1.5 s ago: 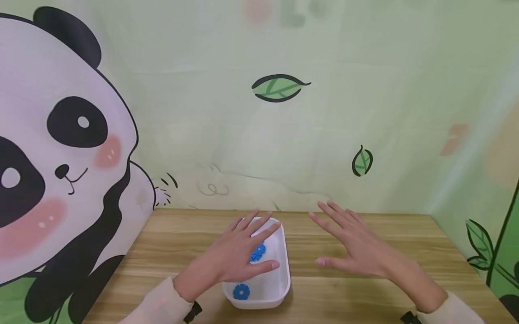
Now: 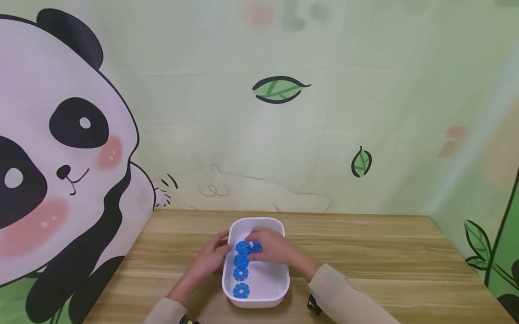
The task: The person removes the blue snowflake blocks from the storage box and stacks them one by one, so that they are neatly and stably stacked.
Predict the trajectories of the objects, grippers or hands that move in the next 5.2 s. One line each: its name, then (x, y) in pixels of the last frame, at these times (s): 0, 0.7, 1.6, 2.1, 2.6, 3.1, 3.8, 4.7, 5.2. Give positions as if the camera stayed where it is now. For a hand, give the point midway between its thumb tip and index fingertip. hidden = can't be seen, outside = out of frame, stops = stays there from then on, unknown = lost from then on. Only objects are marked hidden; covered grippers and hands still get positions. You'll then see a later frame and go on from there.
blue snowflake block: (251, 255) (253, 254) (254, 255) (254, 256) (253, 251) (272, 237) (312, 242) (312, 255) hidden
right hand: (244, 244) (246, 249) (248, 249) (250, 251) (247, 245) (264, 233) (302, 237) (302, 248) (277, 240)

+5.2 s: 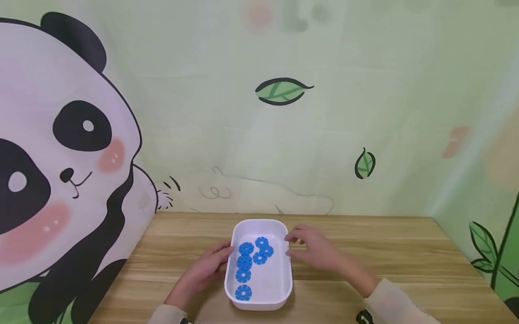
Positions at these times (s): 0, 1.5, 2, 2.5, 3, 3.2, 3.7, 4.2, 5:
blue snowflake block: (243, 293) (244, 293) (245, 291) (246, 289) (244, 289) (247, 277) (283, 243) (312, 248) (315, 258)
right hand: (280, 242) (240, 283) (241, 282) (241, 281) (239, 280) (245, 270) (277, 239) (304, 242) (306, 251)

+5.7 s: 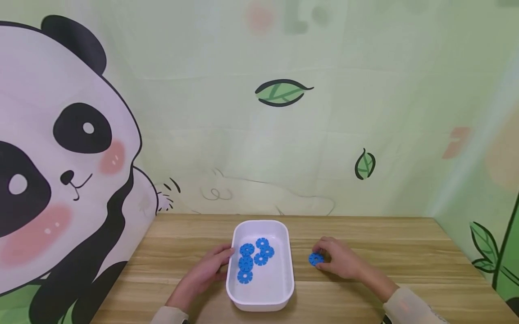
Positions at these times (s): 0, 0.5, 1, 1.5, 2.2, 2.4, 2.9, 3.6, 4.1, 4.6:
blue snowflake block: (246, 263) (246, 263) (246, 263) (246, 263) (245, 263) (246, 263) (246, 264) (246, 263) (264, 252) (295, 241)
right hand: (307, 251) (307, 252) (293, 235) (248, 254) (242, 258) (242, 258) (243, 258) (241, 257) (258, 246) (286, 236)

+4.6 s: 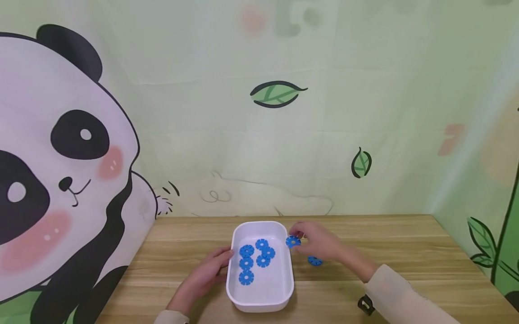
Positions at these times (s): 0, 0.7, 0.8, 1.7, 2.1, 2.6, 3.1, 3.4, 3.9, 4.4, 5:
blue snowflake block: (294, 241) (313, 253) (315, 255) stops
right hand: (285, 236) (305, 246) (305, 248) (305, 251) (305, 251) (305, 250) (276, 240) (251, 255) (241, 268) stops

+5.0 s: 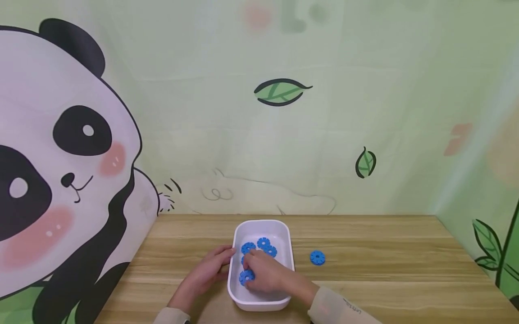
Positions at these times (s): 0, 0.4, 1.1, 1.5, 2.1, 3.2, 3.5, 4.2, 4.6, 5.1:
blue snowflake block: (247, 277) (246, 278) (250, 274) (278, 250) (304, 244) (317, 256) stops
right hand: (243, 269) (242, 270) (246, 266) (270, 246) (295, 238) (308, 249) (307, 250) (303, 243) (275, 232) (248, 235)

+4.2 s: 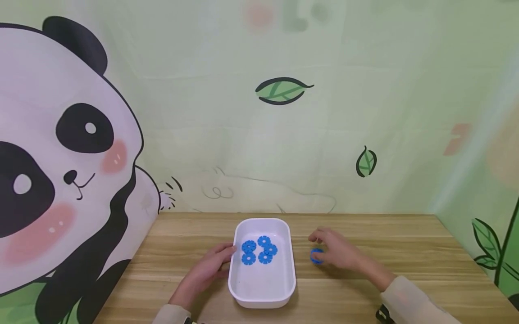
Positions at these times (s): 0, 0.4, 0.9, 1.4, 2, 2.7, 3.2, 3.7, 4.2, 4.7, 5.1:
blue snowflake block: (249, 247) (249, 247) (249, 247) (249, 247) (249, 250) (250, 249) (250, 251) (249, 249) (271, 238) (289, 236) (308, 239)
right hand: (303, 241) (276, 231) (249, 233) (245, 241) (245, 243) (246, 243) (245, 246) (244, 244) (262, 234) (280, 230) (298, 234)

